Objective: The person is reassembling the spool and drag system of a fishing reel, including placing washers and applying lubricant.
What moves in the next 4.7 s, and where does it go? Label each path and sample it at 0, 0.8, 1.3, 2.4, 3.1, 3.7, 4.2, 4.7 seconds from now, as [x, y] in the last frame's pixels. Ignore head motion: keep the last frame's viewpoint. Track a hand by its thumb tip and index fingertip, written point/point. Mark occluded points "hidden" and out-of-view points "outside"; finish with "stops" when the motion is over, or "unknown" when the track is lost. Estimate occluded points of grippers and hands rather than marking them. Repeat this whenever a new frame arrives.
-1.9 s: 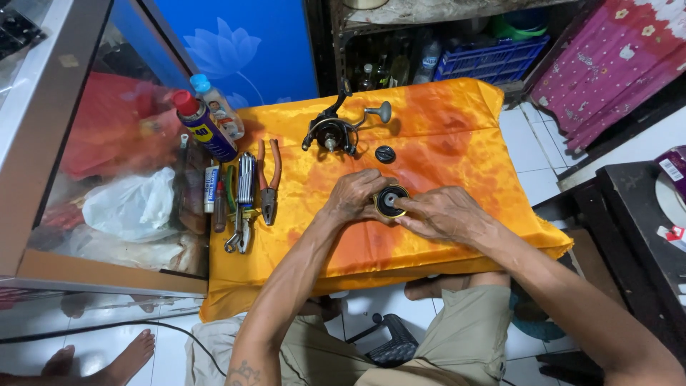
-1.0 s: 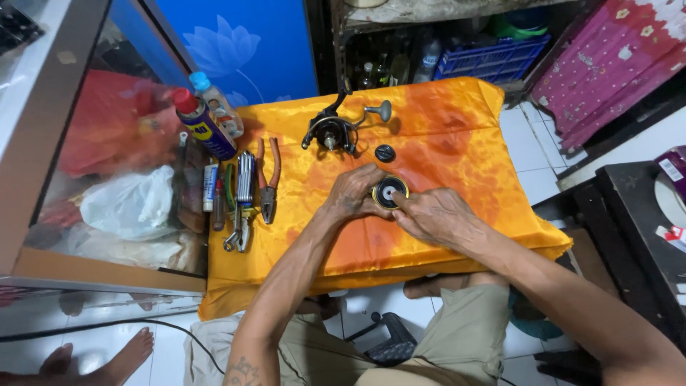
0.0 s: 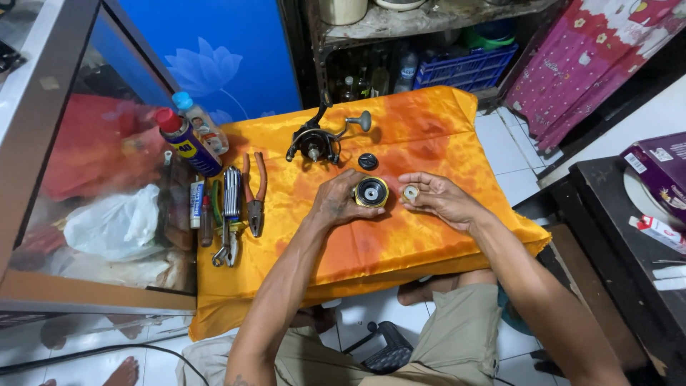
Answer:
round drag washer: [411, 193] [406, 179] [399, 180] [392, 182] [394, 168] [373, 185] [368, 189] [363, 187]
left hand: [383, 212]/[372, 184] [383, 204]/[373, 181] [376, 193]/[377, 189] [360, 180]/[364, 179] [341, 171]/[354, 162] [369, 190]/[365, 185] [369, 194]/[364, 182] [364, 190]/[358, 182]
right hand: [413, 204]/[402, 182] [399, 188]/[401, 167] [397, 176]/[393, 164] [380, 192]/[389, 197] [387, 181]/[380, 169] [380, 190]/[368, 178] [374, 190]/[361, 176] [368, 195]/[357, 172]

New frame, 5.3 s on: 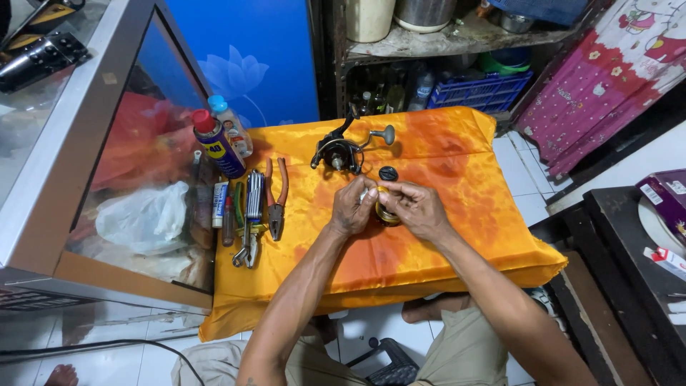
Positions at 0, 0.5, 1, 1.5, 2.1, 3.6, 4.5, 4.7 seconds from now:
round drag washer: [382, 190] [381, 190] [382, 191] [390, 194] [400, 237] [284, 246] [283, 251] [290, 246]
blue and white grease tube: [220, 202] [220, 202] [220, 202] [220, 202] [220, 202] [220, 202] [227, 173] [347, 182]
small white tube cap: [217, 223] [217, 223] [217, 223] [217, 223] [217, 223] [217, 223] [225, 196] [322, 198]
small white tissue wad: [363, 196] [364, 198] [365, 199] [366, 200] hidden [297, 258] [298, 261] [304, 258]
left hand: [374, 186]/[376, 192] [370, 181]/[376, 190] [374, 185]/[379, 192] [379, 190]/[384, 197] [384, 236]/[401, 219] [264, 248]/[291, 237] [264, 254]/[290, 242] [270, 247]/[295, 238]
right hand: [383, 203]/[381, 185] [391, 187]/[383, 177] [387, 192]/[384, 181] [389, 206]/[389, 186] [410, 245]/[403, 241] [240, 199]/[246, 188] [235, 171]/[236, 161] [367, 179]/[371, 164]

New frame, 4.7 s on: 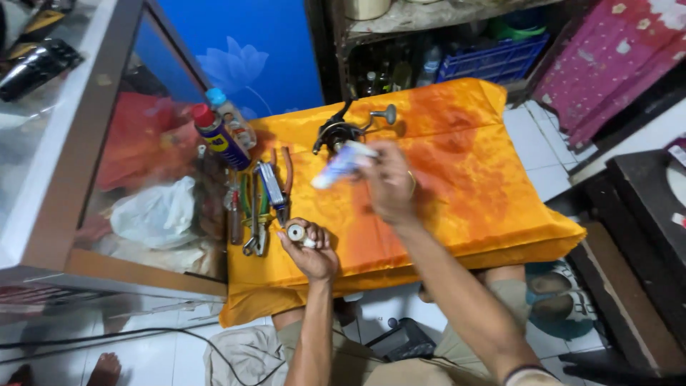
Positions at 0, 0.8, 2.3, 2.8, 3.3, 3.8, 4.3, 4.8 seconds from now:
round drag washer: [296, 233] [397, 206] [348, 202] [349, 206] [350, 208] [349, 208] [355, 209] [356, 208]
blue and white grease tube: [343, 164] [425, 253] [453, 182] [441, 165] [435, 170] [448, 176] [453, 193] [452, 194]
small white tube cap: [319, 182] [408, 234] [442, 171] [431, 160] [425, 166] stops
small white tissue wad: [310, 243] [403, 222] [355, 216] [355, 220] [356, 221] [356, 222] [360, 222] [362, 222]
left hand: [276, 235]/[300, 224] [379, 198]/[410, 200] [329, 194]/[357, 194] [333, 197]/[359, 199] [333, 198]/[359, 200] [333, 200]/[359, 201] [339, 199]/[365, 202] [340, 200]/[365, 202]
right hand: [362, 160]/[366, 145] [435, 256]/[422, 241] [441, 181]/[442, 167] [433, 159]/[432, 157] [422, 176]/[429, 155] [433, 174]/[435, 160] [429, 191]/[442, 178] [431, 192]/[441, 182]

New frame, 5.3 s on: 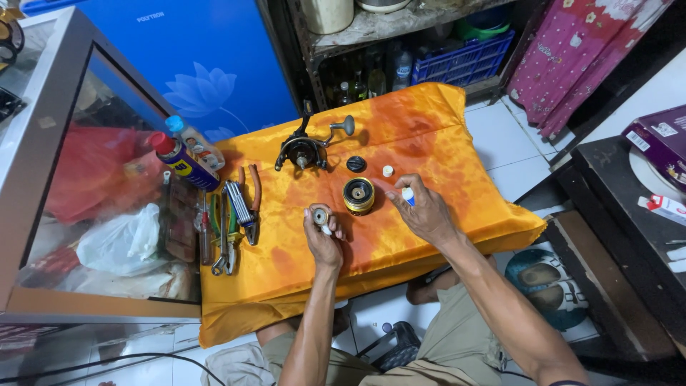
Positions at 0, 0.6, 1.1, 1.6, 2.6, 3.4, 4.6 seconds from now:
round drag washer: [319, 217] [319, 216] [319, 215] [338, 205] [348, 203] stops
blue and white grease tube: [409, 197] [404, 196] [406, 193] [375, 233] [376, 236] [377, 238] [372, 232]
left hand: [303, 209]/[329, 210] [304, 209]/[329, 211] [303, 208]/[329, 209] [323, 205]/[340, 195] [338, 208]/[347, 193] [355, 212]/[348, 191] [346, 207]/[347, 194]
right hand: [390, 195]/[400, 186] [385, 192]/[392, 186] [390, 193]/[398, 179] [362, 243]/[344, 199] [365, 244]/[347, 204] [361, 253]/[351, 206] [366, 233]/[348, 203]

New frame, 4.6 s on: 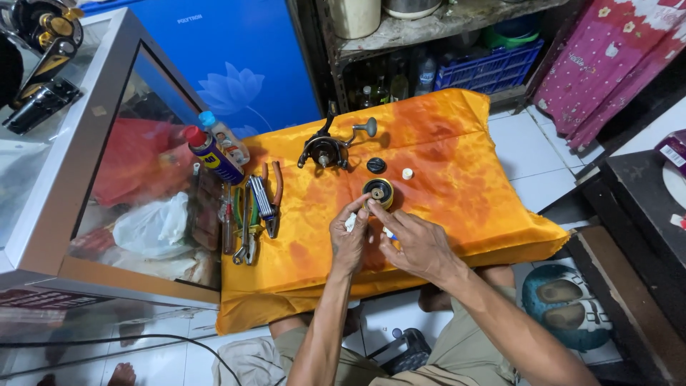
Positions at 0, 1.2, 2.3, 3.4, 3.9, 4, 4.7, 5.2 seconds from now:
blue and white grease tube: [390, 234] [400, 238] [407, 243] [413, 217] stops
left hand: [364, 209]/[365, 197] [371, 215]/[366, 198] [348, 211]/[362, 197] [367, 213]/[369, 216] stops
right hand: [384, 234]/[368, 204] [384, 246]/[372, 214] [387, 238]/[374, 213] [401, 220]/[391, 194] [398, 219]/[393, 203] stops

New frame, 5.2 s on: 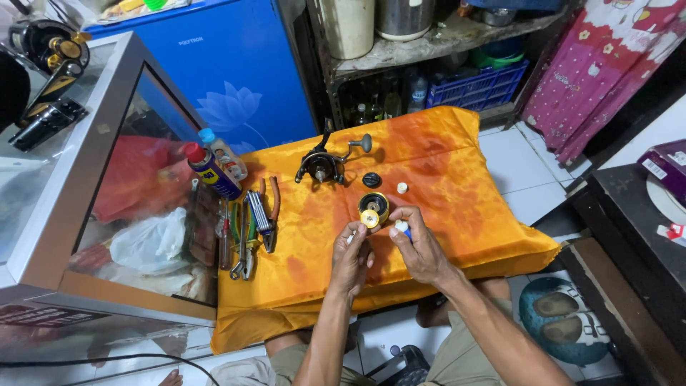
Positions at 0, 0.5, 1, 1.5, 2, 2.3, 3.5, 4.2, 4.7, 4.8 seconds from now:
blue and white grease tube: [403, 229] [402, 231] [394, 237] [394, 243] [396, 253] [393, 248] [393, 256] [393, 251] [388, 253] [394, 251]
right hand: [395, 229]/[391, 216] [392, 230]/[390, 219] [384, 238]/[372, 211] [380, 249]/[370, 214] [390, 250]/[371, 222] [386, 247]/[368, 218] [392, 250]/[370, 226] [388, 246]/[373, 220] stops

